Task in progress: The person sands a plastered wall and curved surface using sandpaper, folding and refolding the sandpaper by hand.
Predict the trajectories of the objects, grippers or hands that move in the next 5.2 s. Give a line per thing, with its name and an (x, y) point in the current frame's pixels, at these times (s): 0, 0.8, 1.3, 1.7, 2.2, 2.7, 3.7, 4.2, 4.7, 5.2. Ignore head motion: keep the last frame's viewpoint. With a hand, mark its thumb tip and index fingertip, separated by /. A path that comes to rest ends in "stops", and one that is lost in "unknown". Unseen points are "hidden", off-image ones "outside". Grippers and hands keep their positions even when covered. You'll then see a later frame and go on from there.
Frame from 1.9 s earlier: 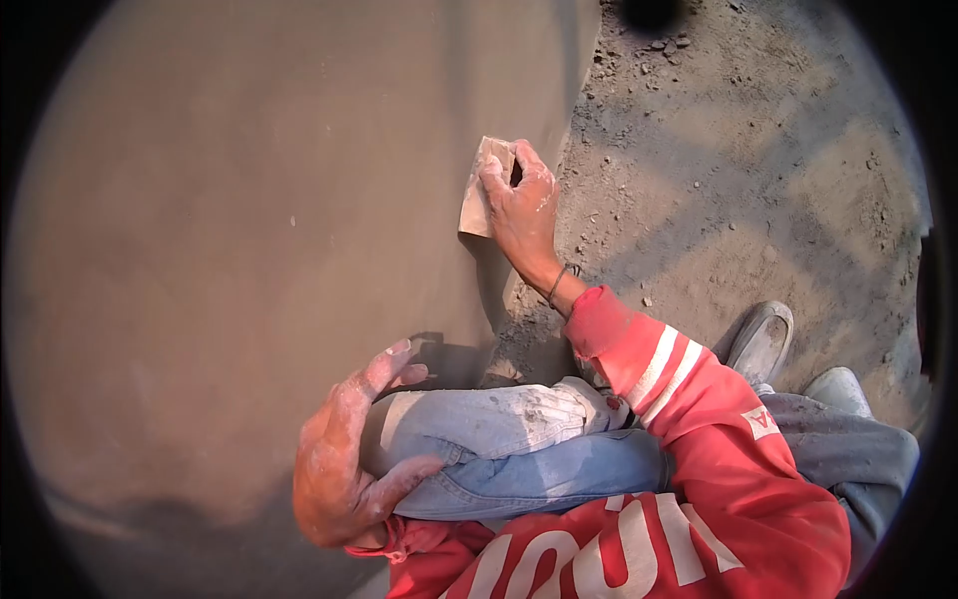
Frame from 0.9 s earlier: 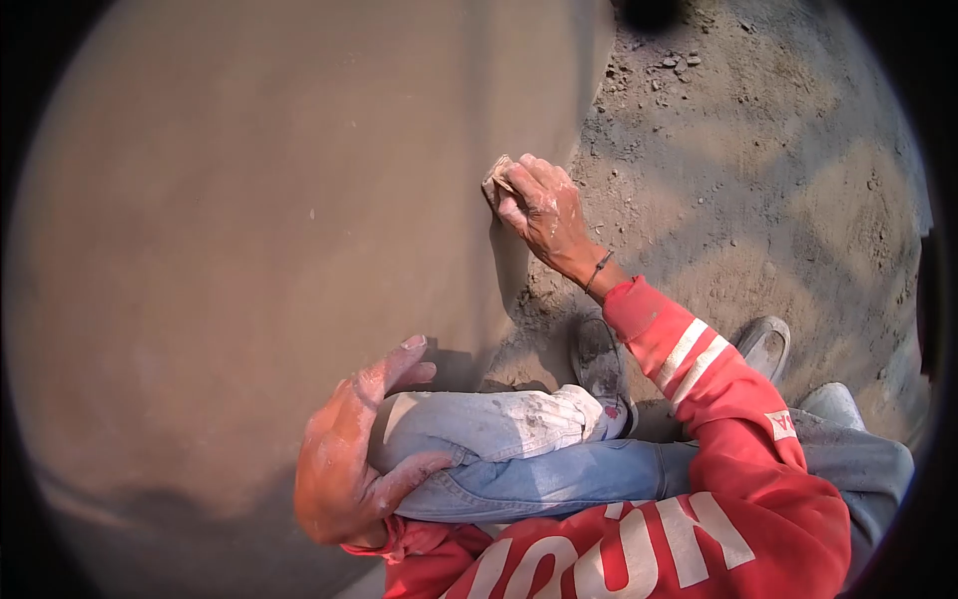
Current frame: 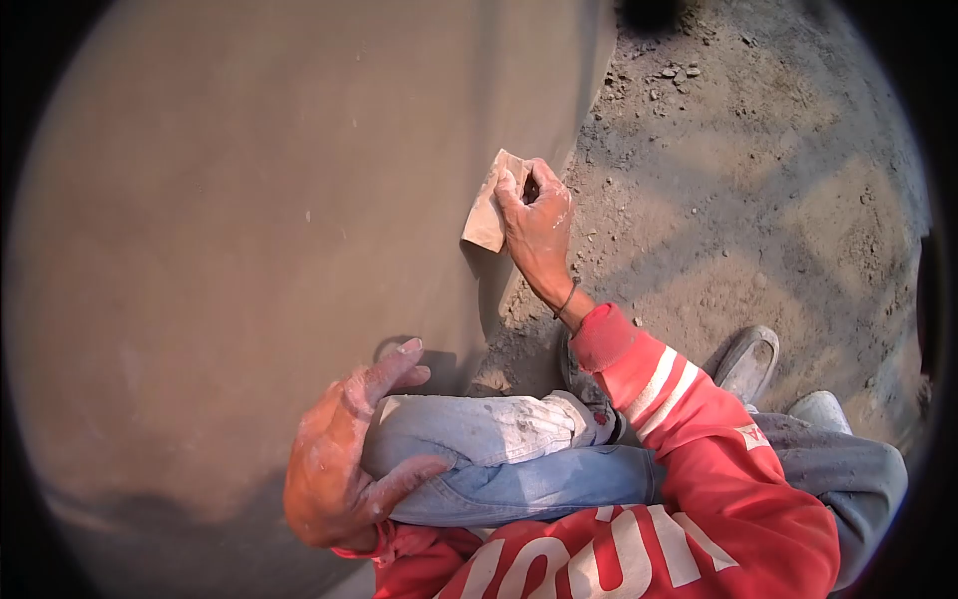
folded tan sandpaper: (494, 199) (499, 198) (501, 190) (500, 190) (519, 153) (501, 195) (496, 199) (512, 146) (431, 266) (366, 333)
left hand: (450, 471)/(407, 353) (448, 472)/(403, 358) (451, 485)/(392, 357) (442, 473)/(401, 361) (448, 476)/(401, 365) (451, 472)/(396, 355) (446, 470)/(396, 357) (451, 473)/(407, 357) (445, 406)/(387, 316) (382, 355)/(376, 346)
right hand: (507, 165)/(523, 181) (509, 166)/(529, 182) (509, 163)/(527, 179) (510, 160)/(529, 176) (525, 134)/(542, 150) (512, 161)/(530, 173) (508, 169)/(525, 179) (527, 125)/(538, 138) (431, 273)/(452, 249) (408, 365)/(401, 329)

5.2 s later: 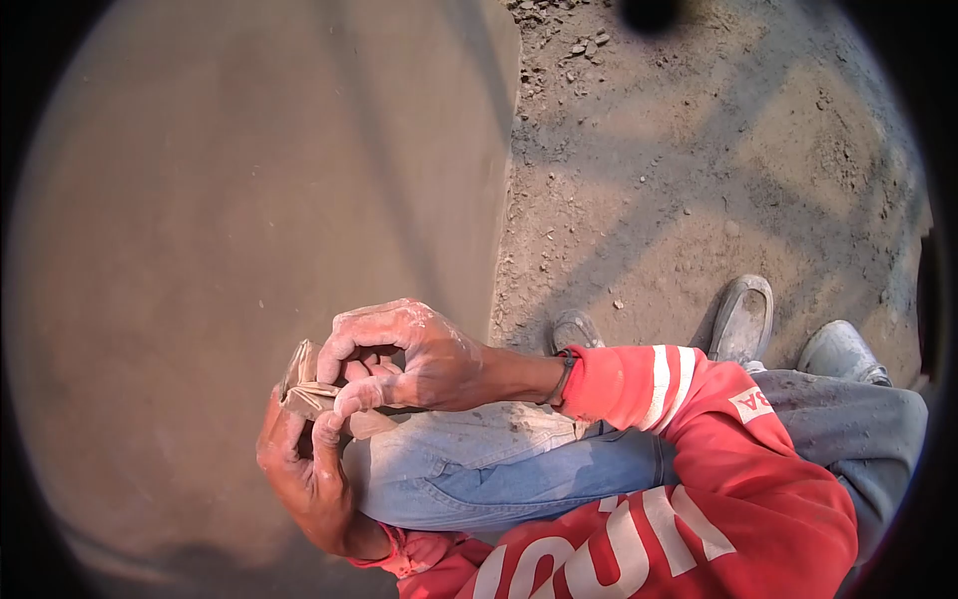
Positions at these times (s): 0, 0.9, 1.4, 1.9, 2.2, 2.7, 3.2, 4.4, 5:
folded tan sandpaper: (311, 389) (259, 323) (541, 150) (518, 39) (493, 204) (514, 99) (522, 85) (527, 133) (508, 204)
left hand: (330, 402)/(330, 395) (232, 343)/(269, 328) (89, 431)/(48, 410) unknown
right hand: (338, 408)/(332, 382) (302, 366)/(284, 325) (549, 140)/(555, 148) (529, 35)/(534, 42) (508, 188)/(510, 185) (523, 97)/(529, 100) (530, 89)/(539, 86) (535, 130)/(542, 129) (520, 205)/(527, 196)

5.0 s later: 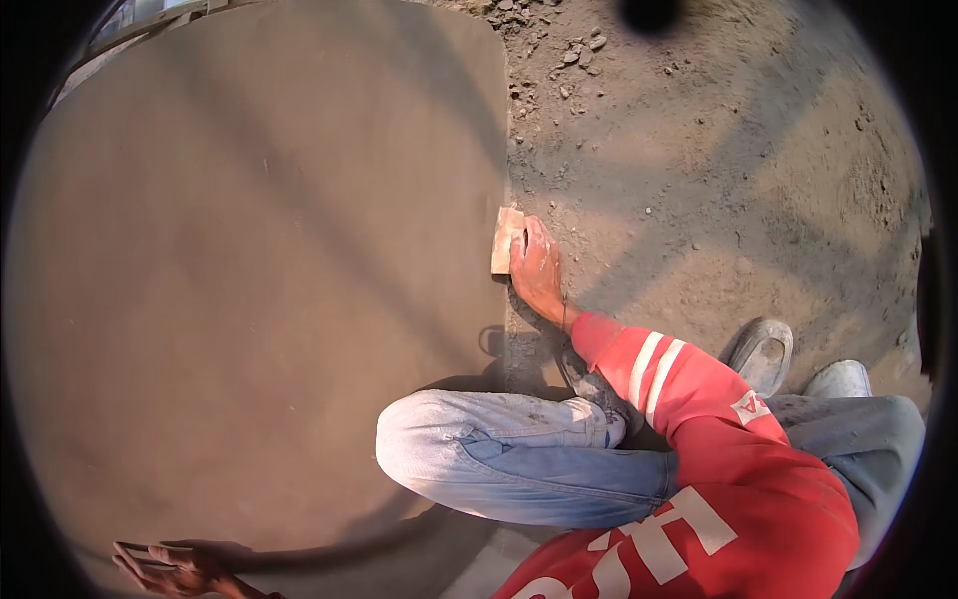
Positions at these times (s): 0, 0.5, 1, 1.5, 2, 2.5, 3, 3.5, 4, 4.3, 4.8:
folded tan sandpaper: (506, 240) (501, 306) (500, 338) (499, 345) (476, 288) (473, 238) (471, 240) (478, 302) (451, 301) (425, 297) (438, 305)
left hand: (149, 550)/(114, 544) (141, 537)/(113, 535) (139, 526)/(112, 523) (157, 505)/(127, 500) (150, 513)/(119, 505) (151, 521)/(120, 513) stops
right hand: (518, 241)/(526, 226) (510, 295)/(519, 273) (507, 329)/(513, 309) (505, 333)/(508, 314) (482, 282)/(494, 278) (477, 247)/(490, 244) (476, 241)/(488, 236) (478, 294)/(486, 280) (457, 297)/(464, 284) (429, 294)/(437, 277) (434, 292)/(449, 285)

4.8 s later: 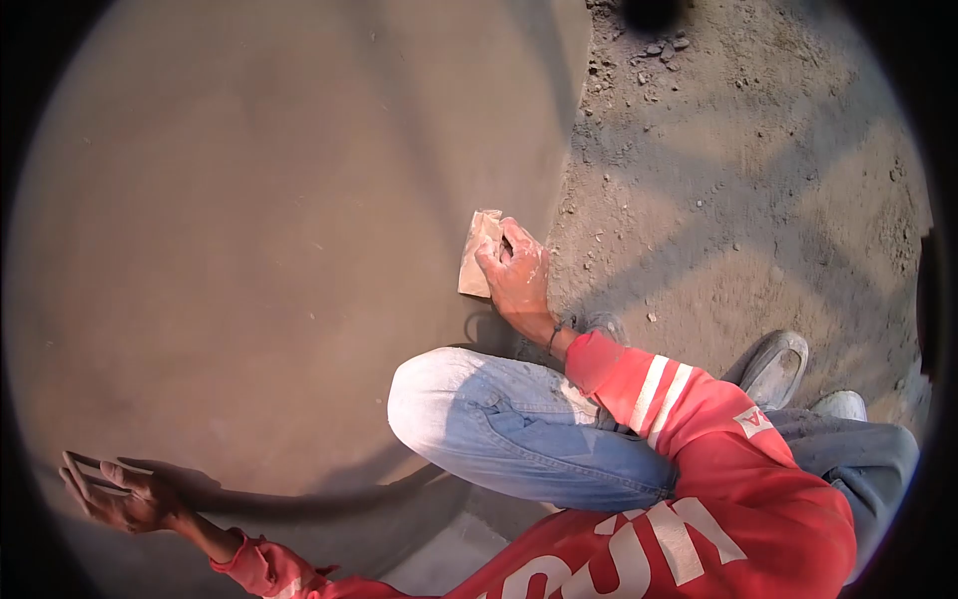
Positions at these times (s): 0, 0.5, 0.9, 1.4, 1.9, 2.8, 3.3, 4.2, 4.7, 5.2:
folded tan sandpaper: (479, 253) (484, 228) (472, 246) (476, 245) (515, 144) (510, 136) (547, 68) (578, 26) (584, 65) (579, 163)
left hand: (95, 462)/(66, 451) (96, 465)/(65, 454) (97, 464)/(65, 453) (95, 465)/(66, 454) (95, 466)/(63, 456) (95, 469)/(61, 459) (92, 487)/(54, 473) unknown
right hand: (478, 237)/(494, 234) (481, 222)/(496, 219) (476, 233)/(492, 230) (482, 227)/(497, 224) (515, 131)/(530, 141) (506, 134)/(515, 128) (554, 58)/(559, 61) (593, 29)/(596, 33) (601, 64)/(605, 68) (588, 162)/(596, 159)

